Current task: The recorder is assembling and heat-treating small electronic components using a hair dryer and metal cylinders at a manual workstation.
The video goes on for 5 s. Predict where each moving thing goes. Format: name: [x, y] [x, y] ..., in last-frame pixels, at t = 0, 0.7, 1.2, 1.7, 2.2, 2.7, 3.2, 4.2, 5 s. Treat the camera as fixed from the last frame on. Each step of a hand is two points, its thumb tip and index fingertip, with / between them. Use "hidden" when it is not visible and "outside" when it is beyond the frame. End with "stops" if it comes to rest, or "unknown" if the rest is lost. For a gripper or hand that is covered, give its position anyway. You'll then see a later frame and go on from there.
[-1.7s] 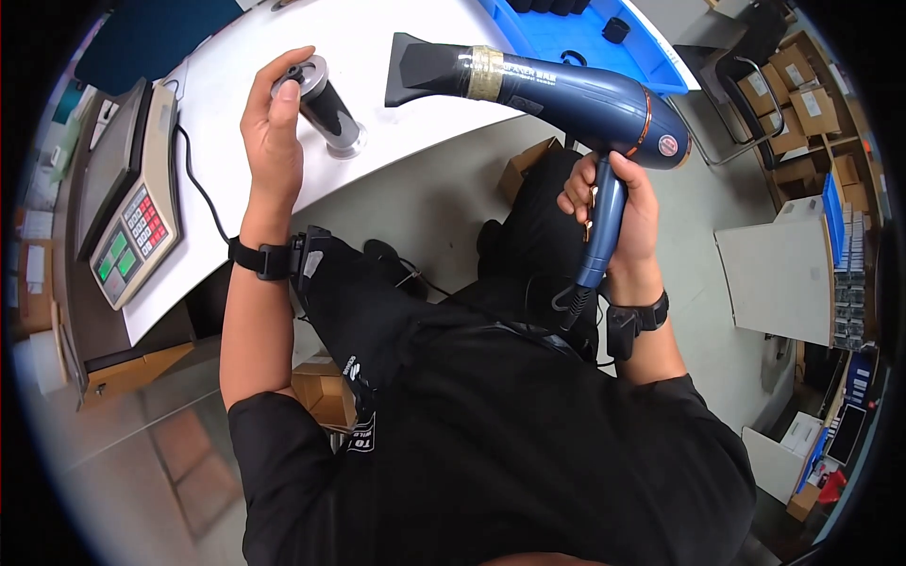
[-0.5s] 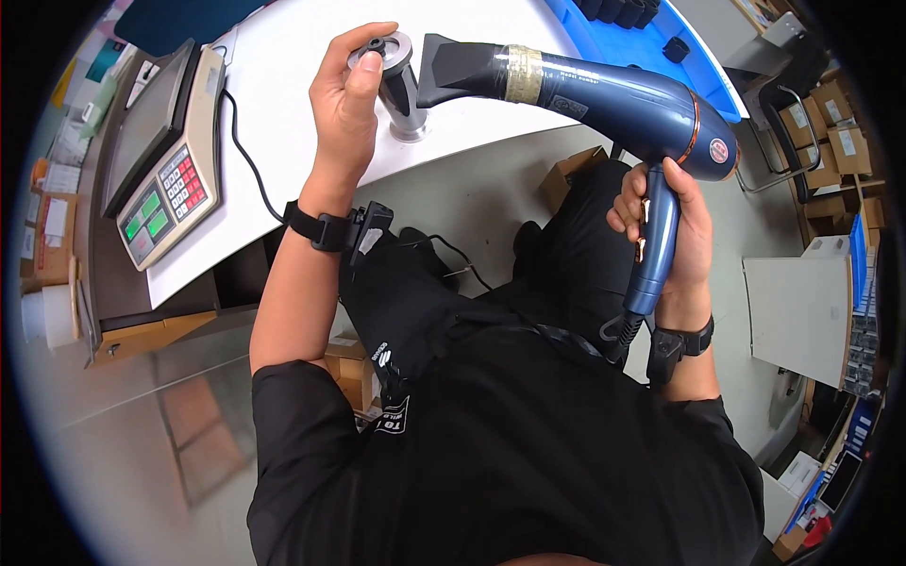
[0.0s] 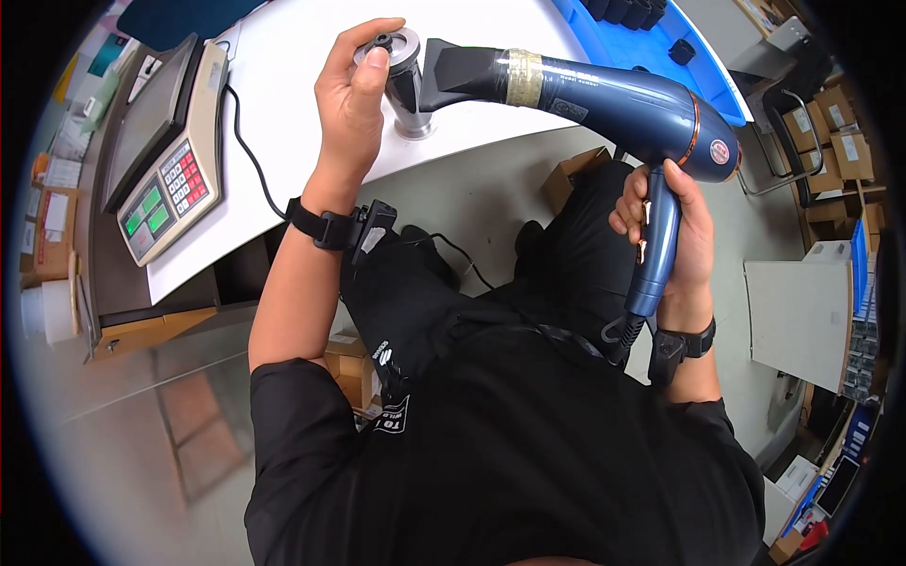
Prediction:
blue hair dryer: [637, 110] [628, 121] [624, 129] [617, 138] [611, 143] [616, 136] [632, 116] [596, 208] [607, 203]
right hand: [674, 157]/[642, 193] [661, 164]/[635, 199] [655, 169]/[630, 203] [647, 175]/[622, 210] [638, 179]/[615, 212] [648, 174]/[625, 208] [660, 161]/[634, 196] [565, 231]/[581, 193] [588, 234]/[604, 187]

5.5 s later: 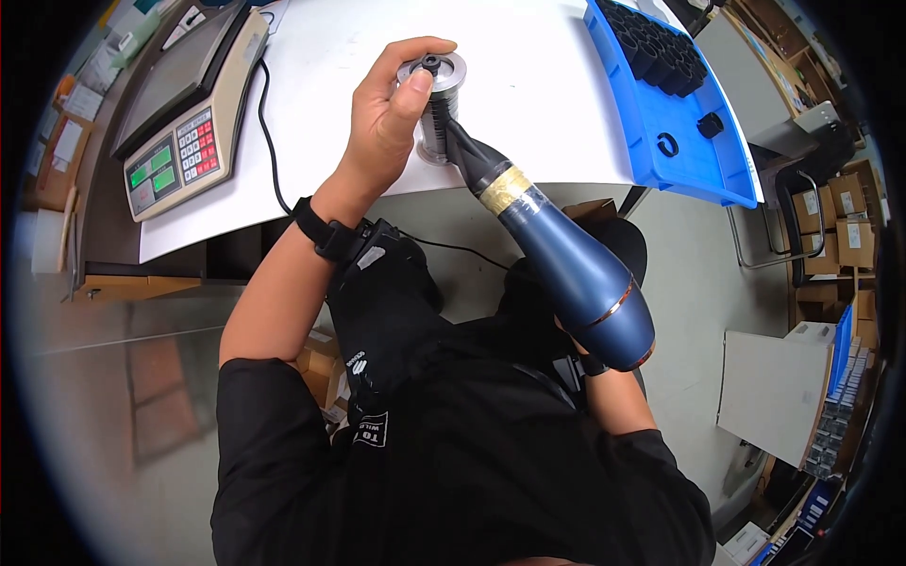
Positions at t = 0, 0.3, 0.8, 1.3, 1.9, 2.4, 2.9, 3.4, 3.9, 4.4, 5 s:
blue hair dryer: [580, 276] [580, 274] [602, 263] [587, 264] [588, 250] [600, 261] [599, 264] [604, 259] [602, 265] [587, 256] [667, 184]
silver metal ring: [442, 71] [444, 72] [442, 71] [442, 69] [447, 68] [457, 76] [471, 75] [465, 74] [468, 66] [466, 67] [388, 85]
flanged metal base: [435, 156] [438, 156] [441, 155] [438, 155] [441, 158] [447, 161] [453, 159] [449, 155] [450, 152] [444, 149] [447, 142]
left hand: [424, 78]/[450, 47] [433, 78]/[454, 49] [424, 77]/[451, 51] [423, 76]/[450, 49] [428, 66]/[449, 45] [458, 64]/[437, 59] [479, 51]/[439, 54] [476, 46]/[428, 57] [468, 52]/[431, 54] [470, 49]/[419, 61] [400, 81]/[387, 61]
right hand: [553, 280]/[549, 248] [550, 270]/[551, 248] [575, 276]/[593, 245] [565, 274]/[583, 237] [551, 265]/[568, 231] [561, 275]/[578, 241] [561, 281]/[579, 245] [559, 276]/[585, 241] [560, 275]/[583, 241] [556, 267]/[579, 236] [662, 230]/[634, 252]

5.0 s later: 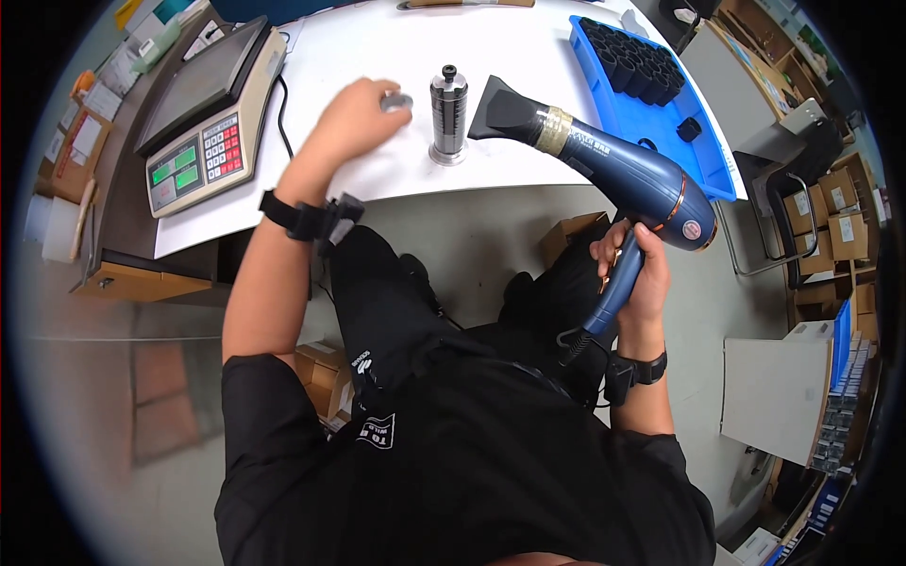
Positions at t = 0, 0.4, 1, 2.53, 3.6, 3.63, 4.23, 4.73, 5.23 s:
blue hair dryer: [644, 180] [647, 169] [655, 190] [534, 83] [678, 46] [677, 48] [663, 36] stops
silver metal ring: [396, 102] [397, 115] [398, 133] stops
steel cylinder with black bolt: [449, 88] [454, 88] [468, 92] [399, 5] [350, 97] stops
flanged metal base: [447, 154] [451, 158] [468, 160] [452, 159] [452, 159] [452, 159] hidden hidden hidden
left hand: [406, 99]/[395, 81] [449, 137]/[450, 95] [477, 135]/[450, 109] outside [334, 69]/[328, 54] [347, 79]/[343, 60] [488, 140]/[451, 117] stops
right hand: [642, 221]/[618, 245] [652, 212]/[625, 235] [654, 232]/[624, 257] [531, 110]/[503, 136] [717, 83]/[719, 130] [716, 82]/[717, 129] [701, 77]/[707, 122] [703, 78]/[704, 120] [710, 85]/[711, 114]

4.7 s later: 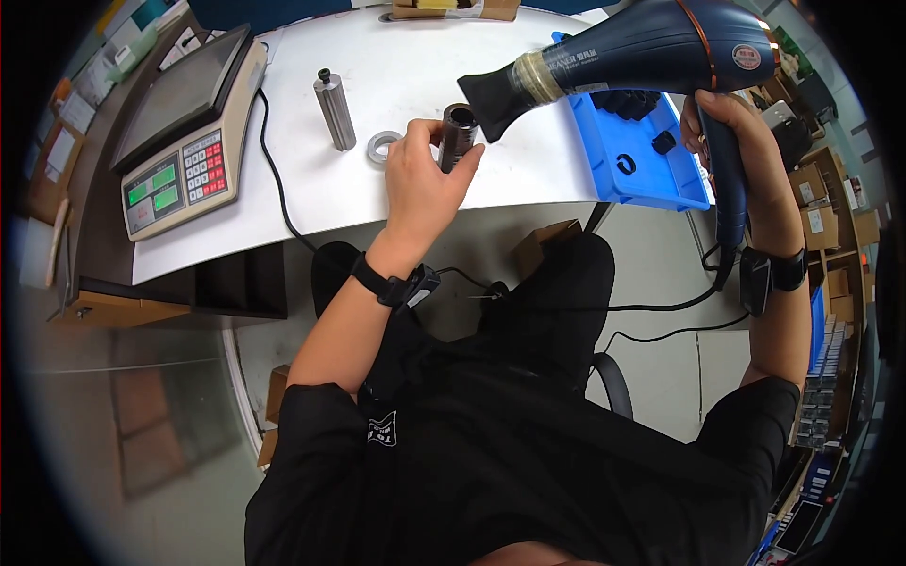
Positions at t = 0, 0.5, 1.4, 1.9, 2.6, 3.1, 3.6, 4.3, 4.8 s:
blue hair dryer: [662, 45] [668, 46] [665, 21] [701, 40] [612, 99] [578, 103] [641, 126] [678, 235] [678, 232]
black ribbed tube: [457, 137] [458, 136] [461, 138] [464, 138] [503, 145] [509, 151] stops
flanged metal base: hidden hidden hidden hidden [484, 112] [533, 86] [468, 159] hidden hidden
left hand: [479, 154]/[445, 132] [478, 153]/[444, 129] [478, 146]/[446, 103] [474, 157]/[450, 110] [492, 132]/[490, 102] [527, 120]/[527, 68] [468, 172]/[473, 132] [523, 157]/[529, 122] [516, 160]/[520, 121]
right hand: [701, 89]/[699, 128] [708, 95]/[706, 122] [715, 63]/[717, 98] [739, 93]/[731, 126] [607, 129]/[581, 155] [571, 124]/[542, 146] [639, 162]/[606, 181] [683, 272]/[653, 288] [682, 270]/[652, 289]

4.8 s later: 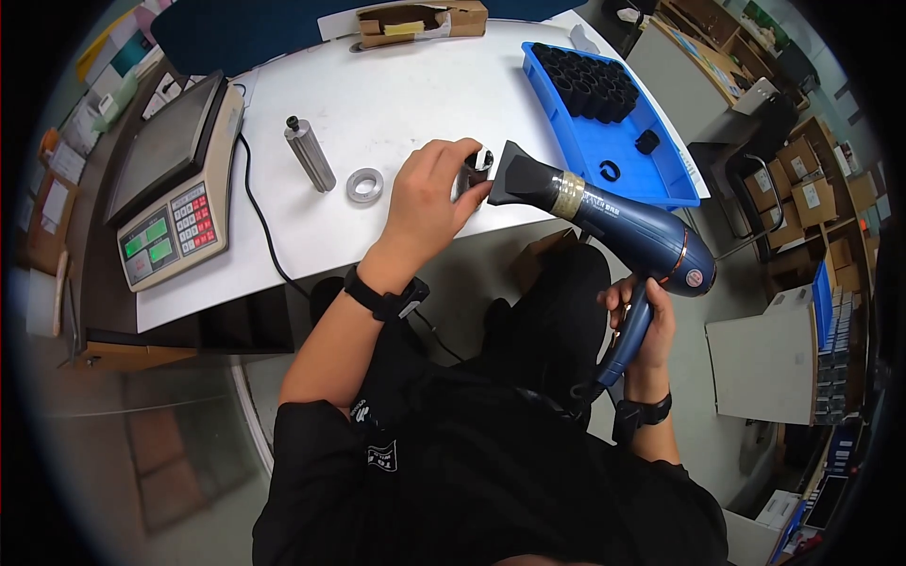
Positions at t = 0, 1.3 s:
blue hair dryer: [648, 238] [681, 205]
left hand: [480, 187]/[478, 150] [479, 194]/[461, 166]
right hand: [655, 276]/[627, 297] [691, 251]/[665, 276]

